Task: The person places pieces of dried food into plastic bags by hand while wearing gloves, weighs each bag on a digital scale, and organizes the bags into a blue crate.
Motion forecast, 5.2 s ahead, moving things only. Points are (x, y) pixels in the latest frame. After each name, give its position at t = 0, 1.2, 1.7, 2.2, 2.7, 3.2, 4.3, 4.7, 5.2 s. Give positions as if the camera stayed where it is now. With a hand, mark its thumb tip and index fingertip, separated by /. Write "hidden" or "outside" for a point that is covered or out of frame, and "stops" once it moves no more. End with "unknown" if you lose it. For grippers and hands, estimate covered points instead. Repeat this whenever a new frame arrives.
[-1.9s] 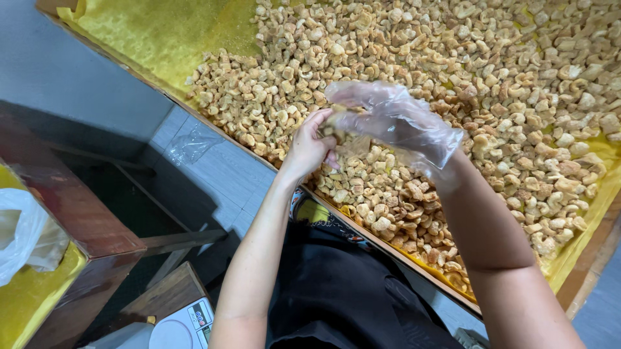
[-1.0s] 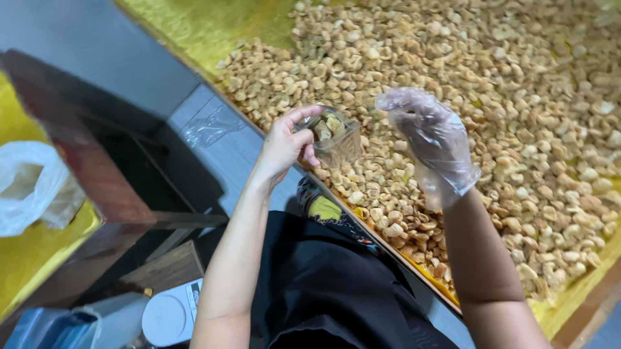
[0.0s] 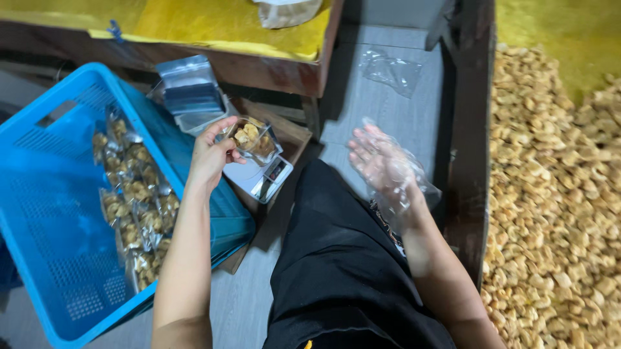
clear zip pouch of dried food: (255, 141) (232, 147) (228, 146) (231, 145) (233, 123) (213, 62) (210, 62) (228, 70) (239, 82)
left hand: (234, 145)/(237, 119) (210, 135)/(207, 132) (204, 128)/(199, 124) (235, 152)/(227, 147) (197, 108)/(186, 113) (226, 94)/(166, 49) (229, 84)/(128, 45) (222, 113)/(158, 52) (228, 114)/(137, 58)
right hand: (376, 138)/(369, 124) (299, 151)/(275, 139) (302, 151)/(275, 137) (305, 153)/(289, 138) (296, 142)/(289, 141) (283, 118)/(270, 107) (284, 115)/(271, 97) (290, 122)/(272, 113) (296, 126)/(279, 114)

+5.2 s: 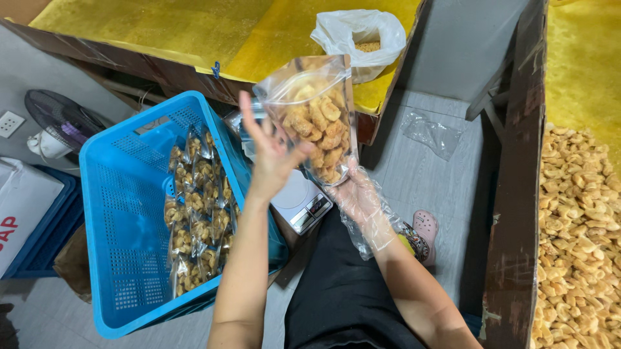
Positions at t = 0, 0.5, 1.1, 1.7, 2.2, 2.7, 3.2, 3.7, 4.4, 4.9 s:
clear zip pouch of dried food: (314, 118) (361, 127) (606, 176) outside outside outside outside outside outside outside
left hand: (309, 143)/(246, 91) (332, 104)/(347, 86) (581, 151)/(613, 128) outside (615, 222)/outside outside outside outside outside outside
right hand: (353, 162)/(337, 149) (387, 166)/(374, 151) (570, 240)/(572, 227) outside (611, 252)/(605, 246) outside outside outside outside/(615, 262) outside

